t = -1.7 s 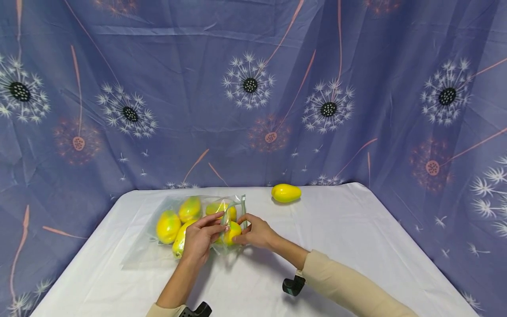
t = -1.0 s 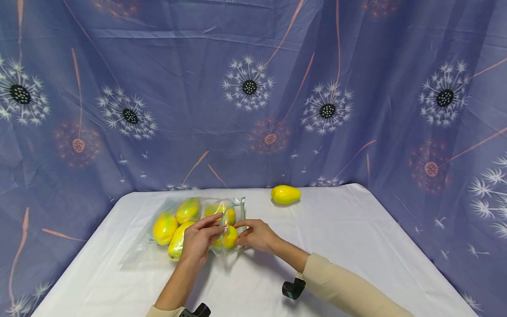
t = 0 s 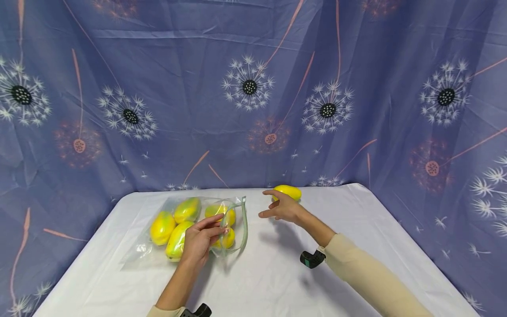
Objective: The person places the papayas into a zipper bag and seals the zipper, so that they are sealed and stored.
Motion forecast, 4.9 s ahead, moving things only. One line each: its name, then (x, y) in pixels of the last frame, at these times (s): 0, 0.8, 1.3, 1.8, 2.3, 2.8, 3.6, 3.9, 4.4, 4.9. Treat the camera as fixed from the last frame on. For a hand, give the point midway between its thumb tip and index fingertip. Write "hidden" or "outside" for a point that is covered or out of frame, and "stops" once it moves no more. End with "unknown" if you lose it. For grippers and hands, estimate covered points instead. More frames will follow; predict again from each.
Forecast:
right hand: (261, 205) (292, 182) (297, 185) (294, 191) (291, 193) (290, 193) (289, 194) stops

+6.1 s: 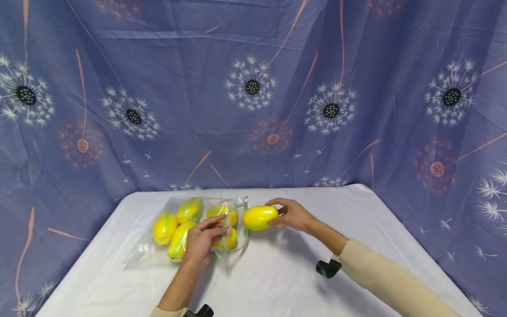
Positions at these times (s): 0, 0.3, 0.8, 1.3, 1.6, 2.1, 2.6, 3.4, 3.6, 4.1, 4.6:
yellow papaya: (261, 217) (253, 221) (249, 221) (246, 222) (244, 222) (243, 224) (241, 225) (238, 225) (237, 225) stops
right hand: (267, 217) (259, 220) (254, 221) (250, 222) (247, 223) (247, 225) (244, 227) (239, 230) stops

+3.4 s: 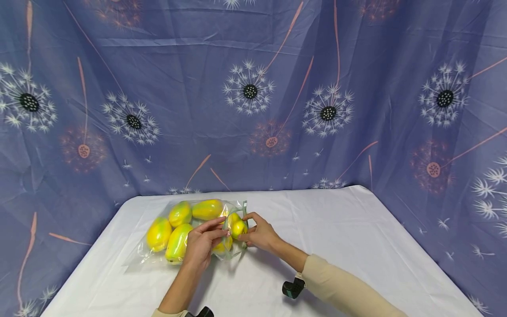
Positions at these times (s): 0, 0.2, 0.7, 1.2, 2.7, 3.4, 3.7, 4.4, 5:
left hand: (224, 224) (224, 225) (225, 225) (224, 225) (232, 219) (240, 210) (247, 199) (243, 203) (243, 204)
right hand: (239, 232) (239, 233) (239, 234) (238, 235) (253, 220) (258, 215) stops

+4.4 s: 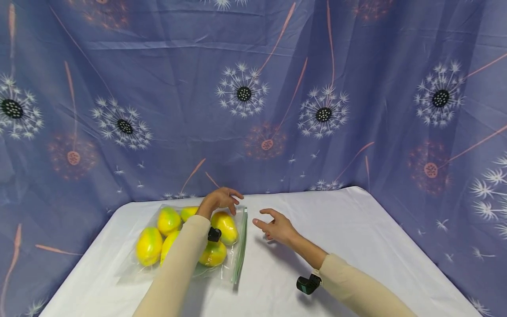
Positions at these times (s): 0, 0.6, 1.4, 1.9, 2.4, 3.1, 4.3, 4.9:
left hand: (239, 208) (239, 209) (240, 207) (240, 205) (241, 204) (239, 204) (233, 199) (231, 195)
right hand: (256, 218) (255, 219) (246, 209) (243, 209) (244, 209) (242, 210) (239, 239) (241, 261)

